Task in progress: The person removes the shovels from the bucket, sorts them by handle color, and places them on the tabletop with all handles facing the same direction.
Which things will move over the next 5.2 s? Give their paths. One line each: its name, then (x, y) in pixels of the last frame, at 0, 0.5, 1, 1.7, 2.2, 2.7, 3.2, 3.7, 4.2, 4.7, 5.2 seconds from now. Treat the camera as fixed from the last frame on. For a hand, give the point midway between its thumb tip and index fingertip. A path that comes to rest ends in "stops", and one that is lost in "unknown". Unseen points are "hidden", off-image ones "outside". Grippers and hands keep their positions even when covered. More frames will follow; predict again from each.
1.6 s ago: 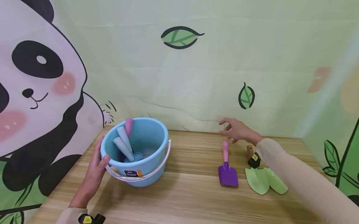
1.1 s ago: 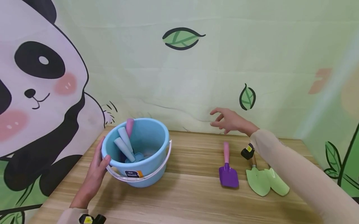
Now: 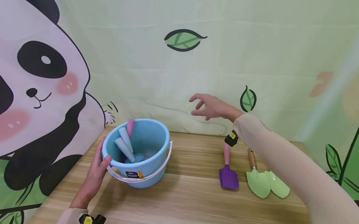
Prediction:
purple shovel with pink handle: (130, 131) (130, 131) (130, 131) (130, 131) (130, 131) (130, 132) (129, 132) (129, 132) (129, 132) (132, 133) (140, 133)
right hand: (188, 109) (172, 105) (154, 105) (138, 112) (131, 118) (130, 122) (129, 123) (129, 125) (128, 124) (130, 121) (136, 115)

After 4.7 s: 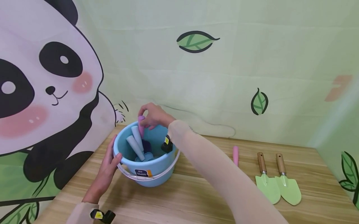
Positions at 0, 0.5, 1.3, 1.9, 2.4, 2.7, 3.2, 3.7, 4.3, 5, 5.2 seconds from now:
purple shovel with pink handle: (142, 133) (150, 133) (154, 127) (156, 119) (158, 112) (161, 108) (171, 100) (186, 95) (204, 98) (214, 109) (216, 115)
right hand: (140, 120) (146, 114) (153, 108) (153, 99) (158, 89) (162, 84) (173, 76) (189, 70) (206, 73) (215, 84) (216, 91)

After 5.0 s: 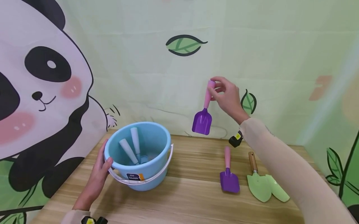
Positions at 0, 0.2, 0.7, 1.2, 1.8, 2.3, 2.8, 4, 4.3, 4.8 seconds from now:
purple shovel with pink handle: (205, 110) (206, 116) (211, 129) (214, 140) (213, 146) (213, 153) (214, 158) (214, 163) (214, 163) (211, 167)
right hand: (205, 86) (206, 92) (208, 106) (210, 117) (210, 123) (209, 130) (209, 134) (209, 140) stops

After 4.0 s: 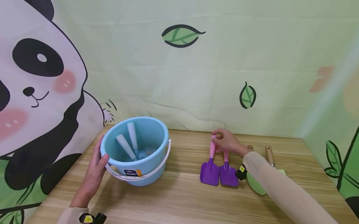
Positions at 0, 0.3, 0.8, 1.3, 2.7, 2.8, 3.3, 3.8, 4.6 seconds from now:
right hand: (208, 135) (208, 135) (209, 135) (209, 134) (191, 118) (189, 116) (176, 112) (160, 112) (132, 120)

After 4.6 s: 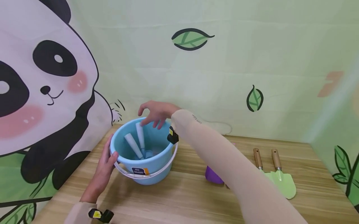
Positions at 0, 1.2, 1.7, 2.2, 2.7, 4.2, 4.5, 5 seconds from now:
light blue shovel: (142, 141) (142, 141) (142, 143) (142, 142) (147, 138) (153, 117) (154, 110) (169, 97)
right hand: (141, 120) (135, 127) (136, 126) (137, 125) (142, 120) (151, 96) (154, 90) (171, 74)

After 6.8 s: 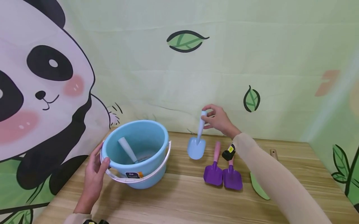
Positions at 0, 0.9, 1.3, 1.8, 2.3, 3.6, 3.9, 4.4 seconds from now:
light blue shovel: (199, 138) (196, 149) (195, 154) (193, 158) (190, 159) stops
right hand: (198, 114) (195, 124) (194, 129) (192, 133) (190, 135) (190, 138) stops

